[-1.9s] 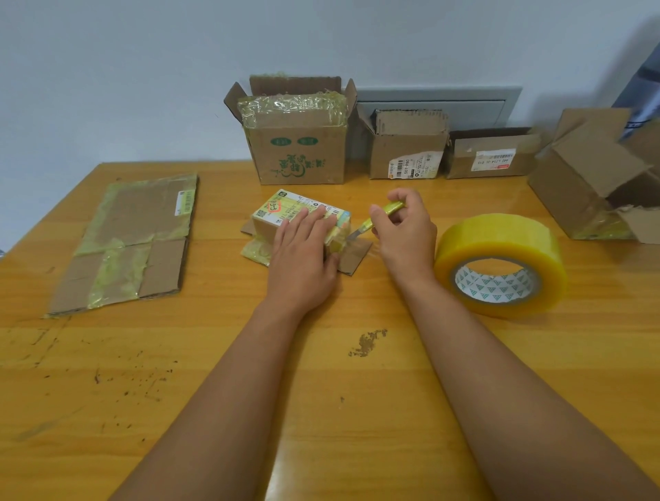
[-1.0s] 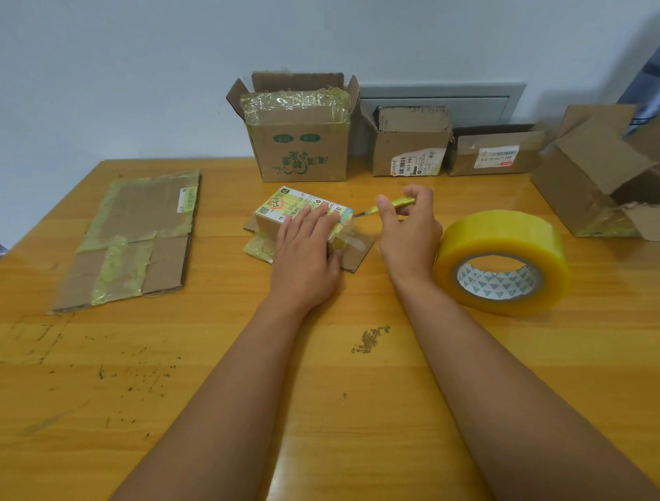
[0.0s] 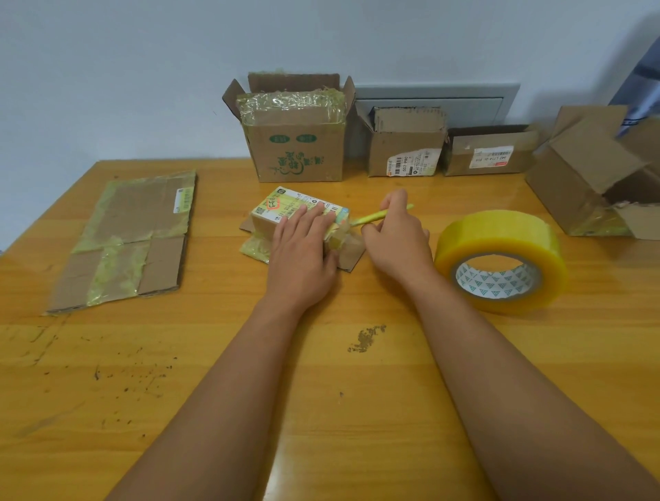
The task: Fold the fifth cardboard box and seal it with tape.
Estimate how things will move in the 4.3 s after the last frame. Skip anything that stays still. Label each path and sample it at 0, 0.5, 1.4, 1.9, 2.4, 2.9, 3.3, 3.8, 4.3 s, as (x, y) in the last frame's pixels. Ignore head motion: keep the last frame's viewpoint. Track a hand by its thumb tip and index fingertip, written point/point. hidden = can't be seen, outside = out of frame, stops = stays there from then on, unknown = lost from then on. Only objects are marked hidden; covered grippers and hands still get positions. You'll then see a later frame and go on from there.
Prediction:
small cardboard box with shipping label: (296, 223) (273, 223) (267, 221) (269, 261) (256, 263) (264, 260) (264, 257) (272, 253) (275, 251)
yellow utility knife: (375, 216) (376, 225) (356, 224) (350, 355) (359, 356) stops
left hand: (332, 247)/(331, 209) (312, 237)/(306, 203) (288, 251)/(294, 213) (271, 300)/(283, 263) (284, 280)/(283, 274) (279, 284)/(283, 268) (274, 278)/(278, 268) (272, 274)/(273, 255) (275, 276)/(274, 256)
right hand: (370, 222)/(379, 207) (377, 229)/(380, 209) (359, 233)/(357, 212) (326, 338)/(316, 308) (290, 273)/(284, 247) (292, 277)/(278, 243) (287, 277)/(279, 257) (292, 272)/(285, 246) (294, 269)/(290, 249)

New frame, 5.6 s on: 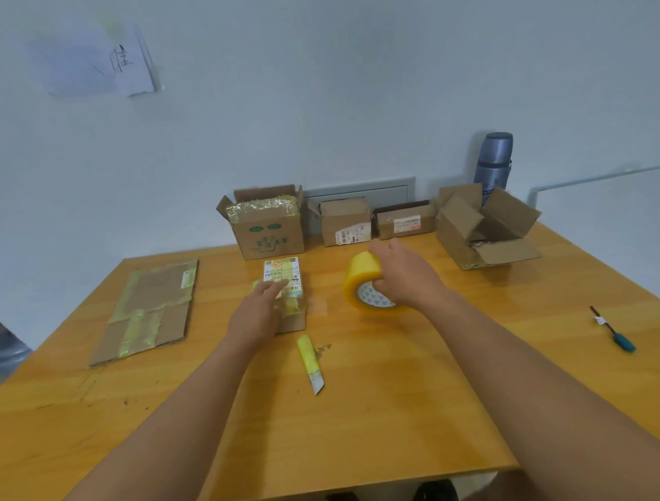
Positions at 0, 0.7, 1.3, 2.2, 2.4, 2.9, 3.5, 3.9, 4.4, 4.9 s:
small cardboard box with shipping label: (283, 287) (266, 287) stops
roll of yellowish packing tape: (373, 281) (328, 270) (355, 277) (332, 262) (321, 265) (323, 272) (330, 278) stops
left hand: (277, 308)/(284, 282) (267, 304)/(261, 276) (320, 291)/(331, 277) (244, 297)/(249, 284) (223, 305)/(228, 299) (223, 299)/(227, 292) (233, 291)/(228, 285) (241, 293)/(234, 288) (238, 291)/(244, 293) (262, 302)/(253, 295)
right hand: (371, 284)/(367, 248) (332, 263)/(317, 235) (362, 281)/(349, 249) (341, 262)/(332, 223) (329, 264)/(319, 228) (330, 272)/(323, 240) (338, 277)/(327, 247) stops

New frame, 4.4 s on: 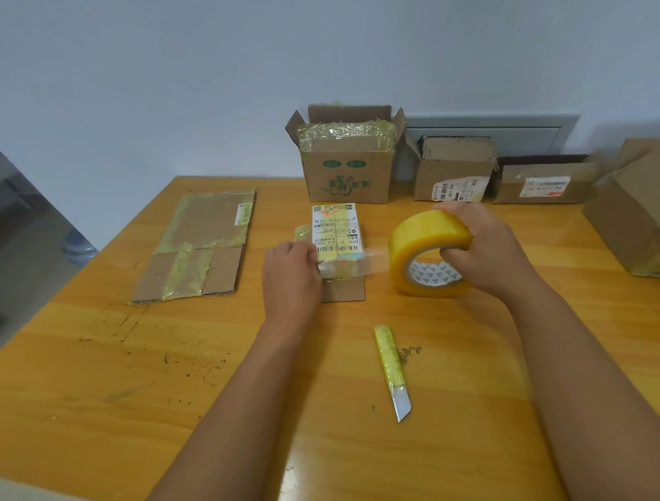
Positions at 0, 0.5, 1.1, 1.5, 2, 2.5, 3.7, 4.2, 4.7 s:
yellow utility knife: (392, 372) (392, 372) (392, 372) (392, 372) (392, 372) (392, 372) (398, 373) (374, 219) (389, 238)
roll of yellowish packing tape: (431, 253) (431, 253) (430, 252) (420, 255) (421, 260) (480, 269) (516, 270) stops
left hand: (306, 249)/(311, 251) (334, 269)/(322, 256) (366, 266)/(354, 225) (352, 274)/(342, 246) (345, 287)/(349, 261) (353, 286)/(354, 273) (345, 288)/(349, 265) (342, 277)/(351, 266) (341, 275)/(350, 263)
right hand: (443, 249)/(433, 205) (444, 250)/(435, 206) (442, 249)/(434, 206) (427, 248)/(424, 202) (434, 281)/(445, 237) (499, 274)/(527, 248) (378, 362)/(362, 345) (388, 206)/(373, 206) (394, 222)/(390, 214)

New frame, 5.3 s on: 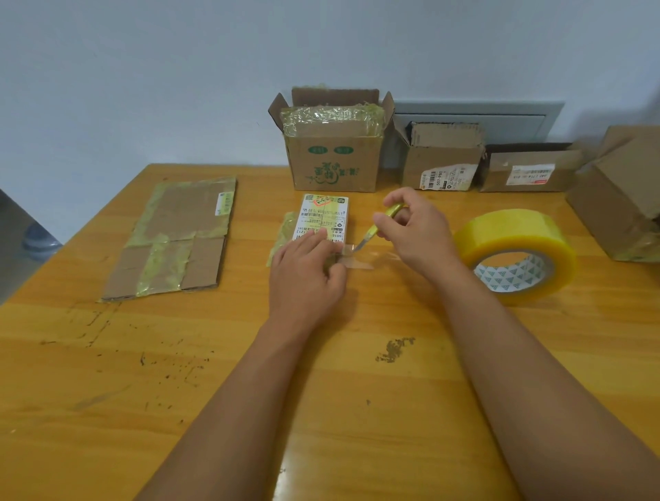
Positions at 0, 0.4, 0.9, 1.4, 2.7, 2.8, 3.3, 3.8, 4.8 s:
yellow utility knife: (376, 227) (375, 229) (389, 202) (377, 209) (386, 229) (386, 218) (370, 357) (360, 357) (360, 357)
left hand: (332, 266)/(340, 250) (331, 267)/(339, 252) (333, 266)/(341, 250) (335, 265)/(341, 249) (333, 259)/(335, 247) (333, 260)/(335, 247) (325, 260)/(338, 245) (322, 259)/(337, 243) (283, 264)/(297, 240)
right hand: (374, 211)/(382, 204) (369, 216)/(378, 209) (389, 204)/(398, 190) (381, 239)/(384, 200) (366, 273)/(394, 213) (371, 239)/(397, 204) (347, 316)/(349, 316) (344, 270)/(335, 243) (341, 265)/(340, 234)

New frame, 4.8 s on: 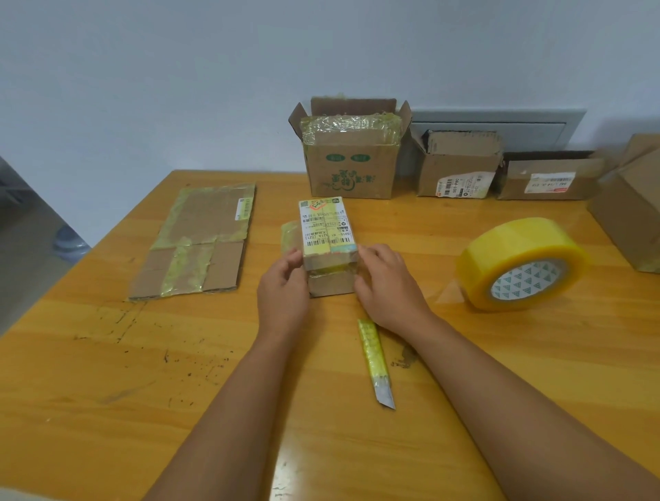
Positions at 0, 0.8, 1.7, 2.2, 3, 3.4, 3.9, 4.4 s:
small cardboard box with shipping label: (328, 240) (333, 238) (343, 238) (343, 238) (340, 240) (341, 241) (340, 238) (344, 235)
left hand: (301, 269)/(315, 245) (298, 266)/(312, 243) (316, 251)/(316, 240) (308, 256)/(320, 249) (330, 251)/(319, 231) (334, 251)/(318, 233) (321, 245)/(312, 232) (327, 245)/(323, 228)
right hand: (357, 271)/(356, 240) (369, 266)/(358, 246) (376, 241)/(367, 234) (384, 243)/(368, 236) (365, 247)/(365, 231) (365, 249)/(365, 231) (372, 244)/(367, 243) (382, 239)/(377, 240)

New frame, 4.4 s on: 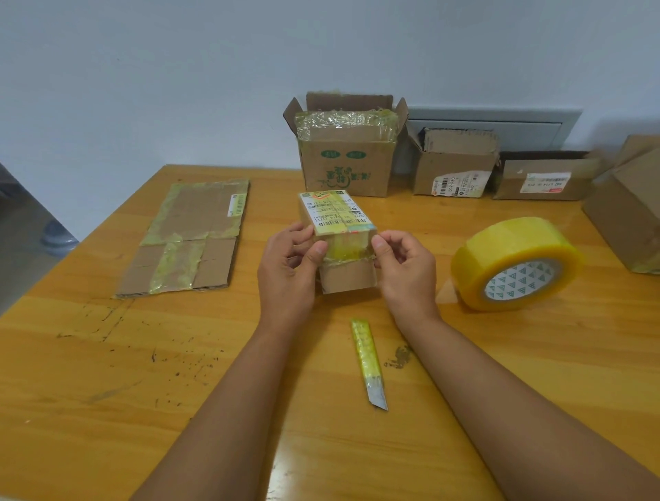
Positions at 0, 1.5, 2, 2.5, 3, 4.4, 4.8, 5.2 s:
small cardboard box with shipping label: (338, 232) (343, 239) (323, 222) (338, 233) (310, 235) (330, 233) (320, 241) (321, 248)
left hand: (321, 242)/(317, 225) (310, 245)/(317, 239) (299, 234)/(289, 220) (291, 231)/(279, 211) (301, 234)/(258, 211) (302, 245)/(302, 219) (306, 251)/(306, 230) (317, 265)/(317, 245)
right hand: (377, 237)/(372, 238) (378, 244)/(378, 259) (343, 259)/(344, 257) (372, 231)/(381, 218) (360, 239)/(383, 210) (355, 245)/(355, 242) (345, 255)/(340, 257) (347, 265)/(345, 275)

